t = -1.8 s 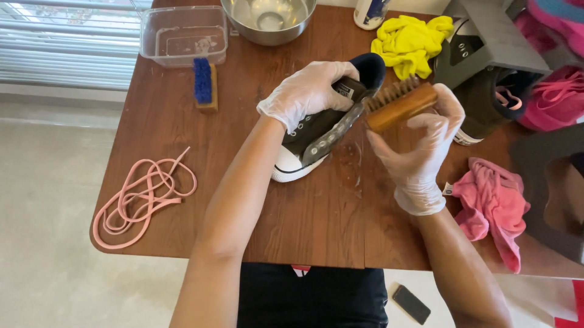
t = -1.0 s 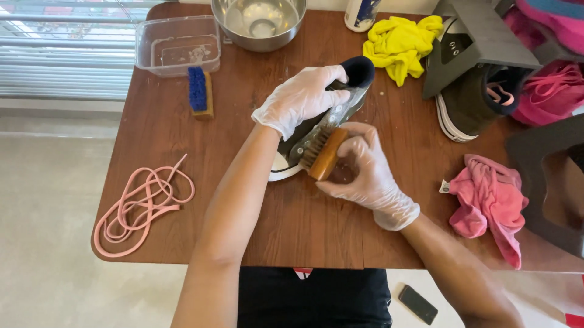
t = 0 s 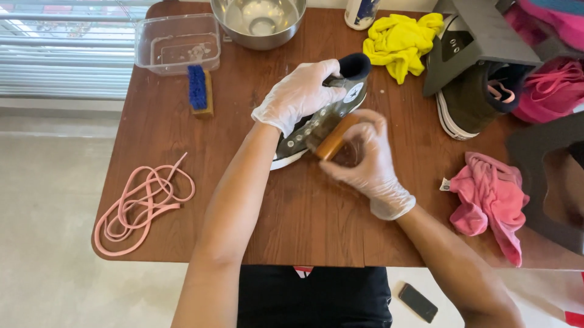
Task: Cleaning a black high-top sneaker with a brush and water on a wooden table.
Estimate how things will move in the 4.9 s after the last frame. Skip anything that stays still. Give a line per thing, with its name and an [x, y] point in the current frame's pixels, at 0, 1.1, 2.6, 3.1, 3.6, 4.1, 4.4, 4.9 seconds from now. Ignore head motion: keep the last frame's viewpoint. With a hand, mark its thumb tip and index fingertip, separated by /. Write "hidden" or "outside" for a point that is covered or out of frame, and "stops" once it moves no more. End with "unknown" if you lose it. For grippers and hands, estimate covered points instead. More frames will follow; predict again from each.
wooden brush with brown bristles: [332, 136] [403, 92] [347, 117] [362, 106] [373, 95] [353, 116] stops
left hand: [349, 94]/[343, 79] [346, 100]/[344, 85] [350, 84]/[355, 83] [351, 76]/[355, 81] [349, 67]/[350, 83] [338, 64]/[356, 67] [352, 79]/[359, 64] [353, 71]/[360, 66]
right hand: [319, 166]/[349, 136] [376, 111]/[428, 85] [331, 148]/[351, 108] [336, 135]/[371, 95] [353, 123]/[412, 76] [340, 145]/[379, 91] [340, 143]/[382, 90] [341, 144]/[383, 89]

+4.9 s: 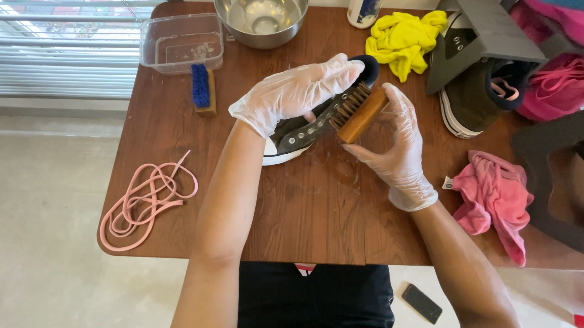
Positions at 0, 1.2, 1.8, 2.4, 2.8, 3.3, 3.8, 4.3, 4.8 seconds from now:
wooden brush with brown bristles: [359, 112] [384, 99] [344, 122] [395, 84] [360, 101] [344, 119] [339, 121] [338, 125] [388, 97]
left hand: [354, 69]/[362, 65] [366, 85]/[349, 93] [368, 63]/[334, 96] [353, 78]/[310, 106] [352, 73]/[335, 102] [356, 75]/[339, 101] [364, 70]/[350, 97] [362, 88]/[351, 82] [357, 92]/[357, 79]
right hand: [343, 142]/[386, 87] [361, 124]/[408, 83] [331, 149]/[370, 95] [368, 109]/[433, 71] [346, 137]/[404, 80] [323, 149]/[370, 92] [318, 154]/[363, 91] [321, 159]/[362, 95] [364, 125]/[419, 76]

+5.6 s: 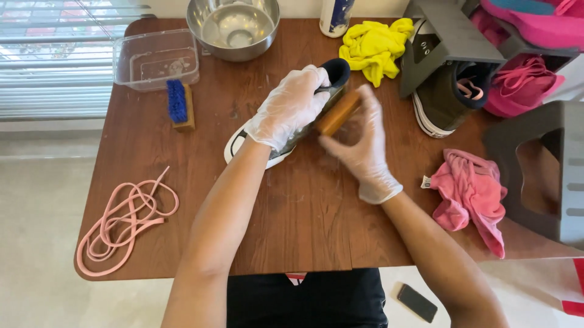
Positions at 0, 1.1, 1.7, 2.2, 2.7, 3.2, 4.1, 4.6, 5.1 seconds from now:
black high-top sneaker: [288, 117] [290, 116] [293, 115] [292, 116] [289, 115] [289, 117] [278, 123] stops
wooden brush with brown bristles: [337, 111] [348, 110] [349, 108] [341, 114] [318, 135] [300, 154] [364, 106] [361, 104] [362, 101]
left hand: [327, 97]/[326, 89] [323, 90]/[321, 82] [325, 89]/[321, 82] [323, 91]/[320, 82] [320, 90]/[319, 80] [317, 92]/[318, 85] [316, 115]/[311, 106] [305, 128]/[321, 107] [310, 122]/[327, 103]
right hand: [320, 141]/[367, 88] [333, 133]/[365, 89] [337, 129]/[362, 92] [325, 139]/[359, 96] [304, 165]/[335, 111] [292, 186]/[314, 127] [342, 132]/[394, 85] [337, 130]/[392, 85] [337, 127]/[392, 85]

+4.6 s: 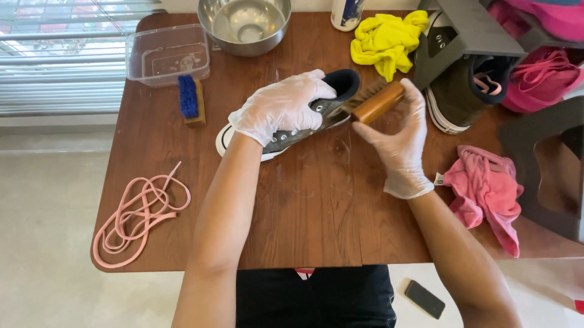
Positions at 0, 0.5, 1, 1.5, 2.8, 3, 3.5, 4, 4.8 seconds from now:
wooden brush with brown bristles: [375, 100] [376, 97] [371, 99] [384, 90] [393, 83] [358, 106] [338, 120] [327, 130] [368, 103]
left hand: [317, 124]/[334, 103] [323, 118]/[340, 99] [321, 119]/[340, 99] [322, 116]/[339, 97] [343, 103]/[341, 95] [344, 98]/[344, 90] [342, 90]/[340, 96] [337, 89]/[338, 97] [334, 90]/[333, 95]
right hand: [350, 127]/[407, 81] [350, 123]/[407, 80] [346, 121]/[404, 77] [358, 110]/[416, 77] [371, 103]/[424, 67] [336, 135]/[384, 82] [321, 157]/[366, 92] [310, 163]/[348, 100] [343, 127]/[396, 80]

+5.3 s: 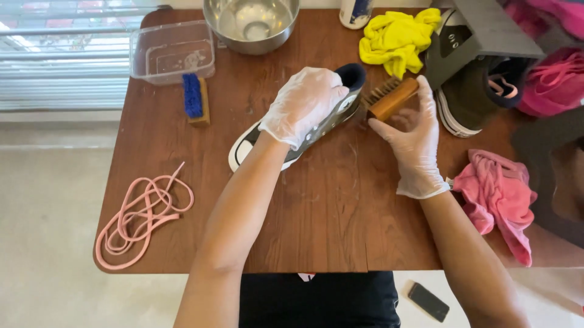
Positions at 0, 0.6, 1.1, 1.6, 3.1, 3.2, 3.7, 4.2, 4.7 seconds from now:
black high-top sneaker: [298, 120] [304, 124] [303, 125] [299, 125] [298, 126] [299, 125] [292, 130] [293, 130] [288, 135]
wooden brush with brown bristles: [391, 97] [386, 98] [376, 105] [392, 98] [316, 162] [299, 191] [373, 116] [372, 113] [414, 95]
left hand: [342, 93]/[341, 97] [344, 91]/[344, 97] [341, 91]/[341, 102] [343, 95]/[342, 101] [341, 92]/[339, 101] [341, 92]/[338, 103] [344, 111]/[339, 116] [358, 88]/[330, 121] [323, 142]/[324, 144]
right hand: [367, 121]/[421, 77] [358, 125]/[417, 79] [352, 130]/[405, 85] [367, 116]/[423, 80] [311, 202]/[325, 130] [308, 229]/[299, 158] [349, 152]/[406, 92] [345, 143]/[405, 89] [396, 123]/[444, 71]

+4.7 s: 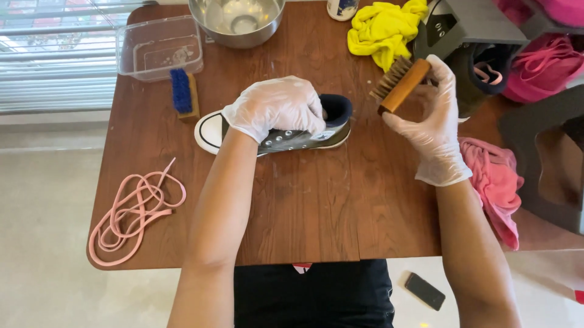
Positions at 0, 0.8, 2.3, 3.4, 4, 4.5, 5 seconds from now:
black high-top sneaker: [276, 128] [274, 126] [274, 124] [276, 121] [284, 124] [289, 126] [293, 131]
wooden brush with brown bristles: [401, 85] [373, 99] [348, 132] [384, 90] [381, 97] [373, 132] [374, 133]
left hand: [311, 133]/[312, 136] [331, 131]/[334, 115] [333, 105]/[335, 92] [332, 94]/[319, 98] [334, 120]/[343, 116] [331, 135]/[338, 139] [330, 160]/[333, 164]
right hand: [384, 113]/[428, 60] [356, 134]/[393, 72] [352, 168]/[355, 98] [358, 115]/[423, 64] [366, 132]/[401, 64] [378, 167]/[374, 104] [387, 165]/[367, 105]

